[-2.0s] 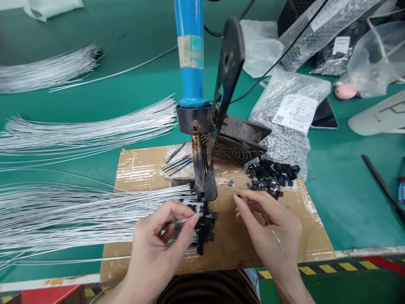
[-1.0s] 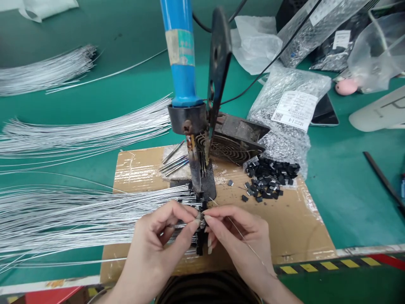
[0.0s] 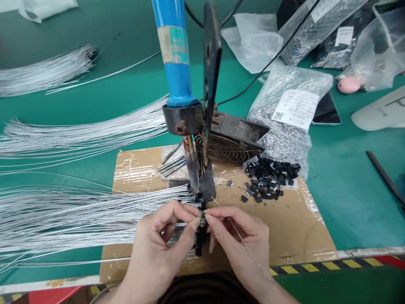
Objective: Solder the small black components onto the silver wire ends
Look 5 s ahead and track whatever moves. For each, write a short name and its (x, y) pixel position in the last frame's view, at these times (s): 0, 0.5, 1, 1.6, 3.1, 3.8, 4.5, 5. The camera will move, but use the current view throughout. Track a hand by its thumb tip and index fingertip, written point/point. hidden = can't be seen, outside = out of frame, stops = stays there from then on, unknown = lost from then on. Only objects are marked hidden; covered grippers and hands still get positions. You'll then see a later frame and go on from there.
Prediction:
thin solder wire: (242, 239) (221, 220) (240, 223) (235, 232) (235, 234) (234, 235) (234, 237) (234, 241)
pair of silver wires: (180, 224) (178, 216) (177, 208) (174, 202) (172, 203) stops
small black component: (203, 216) (200, 208) (199, 202) (198, 198) stops
left hand: (199, 218)/(196, 231) (195, 209)/(193, 218) (194, 203)/(193, 211) (192, 198)/(189, 203) stops
right hand: (208, 217)/(204, 216) (225, 222)/(218, 211) (218, 218)/(223, 231) (211, 210)/(220, 227) (212, 213)/(220, 231) (211, 213)/(217, 229) (209, 216)/(214, 228) (208, 218)/(214, 229)

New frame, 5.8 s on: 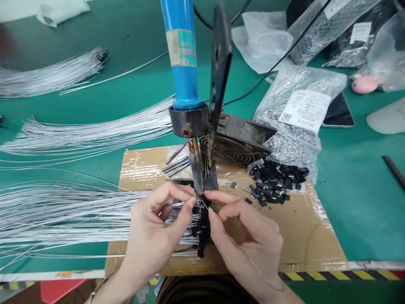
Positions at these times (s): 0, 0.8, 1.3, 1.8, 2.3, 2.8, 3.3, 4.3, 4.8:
thin solder wire: (239, 246) (240, 249) (239, 249) (236, 250) (236, 250) (236, 251) (236, 250) (270, 214) (269, 204)
small black component: (201, 199) (201, 200) (201, 201) (201, 201) (201, 201) (201, 201) (201, 202) (196, 206) hidden
left hand: (194, 199)/(194, 207) (195, 201)/(192, 207) (194, 200)/(193, 207) (194, 201)/(194, 207) (194, 201)/(194, 206) (194, 203)/(194, 208) (193, 202)/(195, 208) (185, 206)/(188, 213) (143, 145)/(147, 141)
right hand: (213, 217)/(218, 231) (212, 216)/(217, 229) (211, 215)/(215, 227) (212, 216)/(213, 228) (212, 214)/(211, 225) (211, 214)/(210, 224) (213, 214)/(210, 225) (279, 202)/(254, 205) (292, 201)/(260, 191)

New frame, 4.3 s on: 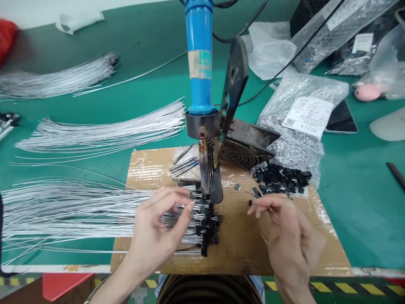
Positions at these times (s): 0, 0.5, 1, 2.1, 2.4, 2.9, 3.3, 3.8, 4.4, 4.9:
thin solder wire: (273, 215) (273, 206) (277, 210) (249, 244) (239, 256) (240, 252) (239, 252) (241, 236) (237, 232) (239, 233)
pair of silver wires: hidden hidden (156, 142) (127, 211) (145, 227) (166, 227) (188, 231) (181, 226) (184, 227) (184, 229)
left hand: (190, 204)/(194, 211) (151, 146)/(155, 141) (152, 144)/(154, 140) (150, 209)/(146, 221) (167, 224)/(163, 238) (175, 229)/(177, 229) (204, 229)/(200, 244) (200, 221)/(197, 237) (201, 222)/(198, 238) (200, 225)/(198, 243)
right hand: (283, 204)/(257, 206) (295, 203)/(263, 193) (289, 201)/(261, 197) (241, 220)/(237, 239) (203, 231)/(209, 247) (209, 232)/(213, 248) (216, 231)/(215, 242) (221, 218)/(206, 220) (207, 226)/(201, 230) (209, 227)/(205, 236)

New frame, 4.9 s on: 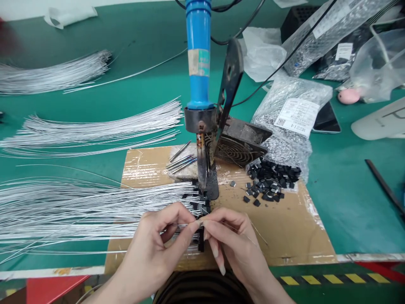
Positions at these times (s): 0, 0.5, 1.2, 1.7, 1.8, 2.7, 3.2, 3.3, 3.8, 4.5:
thin solder wire: (234, 226) (234, 223) (233, 223) (235, 230) (233, 229) (232, 230) (232, 226) (232, 226) (236, 233) (274, 233)
left hand: (197, 220)/(195, 238) (195, 217)/(195, 231) (193, 216)/(194, 229) (195, 214)/(193, 227) (193, 215)/(191, 226) (192, 219)/(196, 228) (194, 219)/(196, 230) (193, 219)/(195, 230) (195, 217)/(195, 225) (192, 214)/(194, 220)
right hand: (206, 222)/(202, 231) (207, 216)/(201, 224) (208, 216)/(203, 227) (212, 214)/(200, 215) (208, 218)/(199, 220) (206, 221)/(200, 225) (207, 221)/(202, 229) (207, 220)/(202, 227) (207, 216)/(201, 221) (245, 199)/(247, 202)

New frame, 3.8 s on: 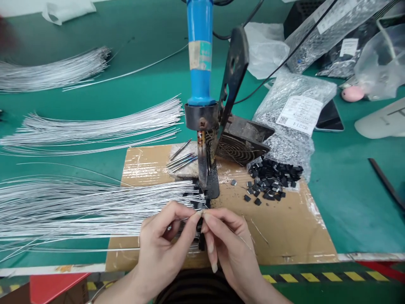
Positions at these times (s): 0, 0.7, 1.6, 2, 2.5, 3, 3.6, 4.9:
thin solder wire: (237, 232) (275, 232) (245, 229) (241, 231) (231, 216) (238, 235) (241, 226) (240, 228)
pair of silver wires: (183, 220) (181, 217) (181, 217) (182, 216) (182, 212) (181, 204) (182, 195) (182, 196)
small black component: (247, 198) (246, 197) (208, 208) (205, 212) (204, 206) (202, 197) (203, 191) (202, 191)
left hand: (195, 216)/(195, 224) (192, 212)/(194, 219) (196, 215)/(197, 224) (198, 213)/(200, 223) (198, 208)/(199, 219) (195, 200)/(196, 208) (197, 191)/(197, 199) (195, 191)/(197, 198)
right hand: (207, 215)/(201, 219) (246, 198)/(248, 201) (212, 209)/(208, 210) (208, 210)/(202, 210) (232, 210)/(220, 187) (222, 213)/(226, 227) (218, 207)/(226, 222) (219, 207)/(224, 223)

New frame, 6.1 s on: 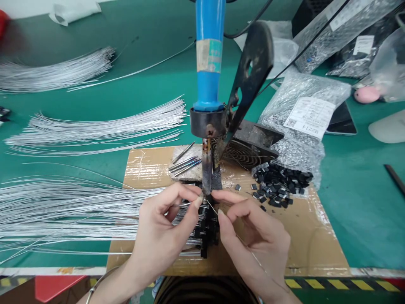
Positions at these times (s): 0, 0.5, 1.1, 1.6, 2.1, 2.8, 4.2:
thin solder wire: (244, 241) (243, 241) (242, 242) (242, 244) (242, 246) (242, 246) (276, 229)
pair of silver wires: (184, 203) (184, 205) (184, 205) (184, 206) (184, 206) (184, 207) (171, 206)
left hand: (197, 200)/(200, 209) (198, 201)/(200, 209) (197, 202)/(200, 209) (198, 202)/(201, 210) (198, 202)/(200, 210) (200, 202)/(202, 210) (177, 204)/(187, 201)
right hand: (220, 217)/(225, 231) (220, 216)/(225, 230) (219, 218)/(224, 229) (218, 218)/(222, 229) (217, 219)/(221, 228) (218, 215)/(221, 226) (258, 203)/(263, 213)

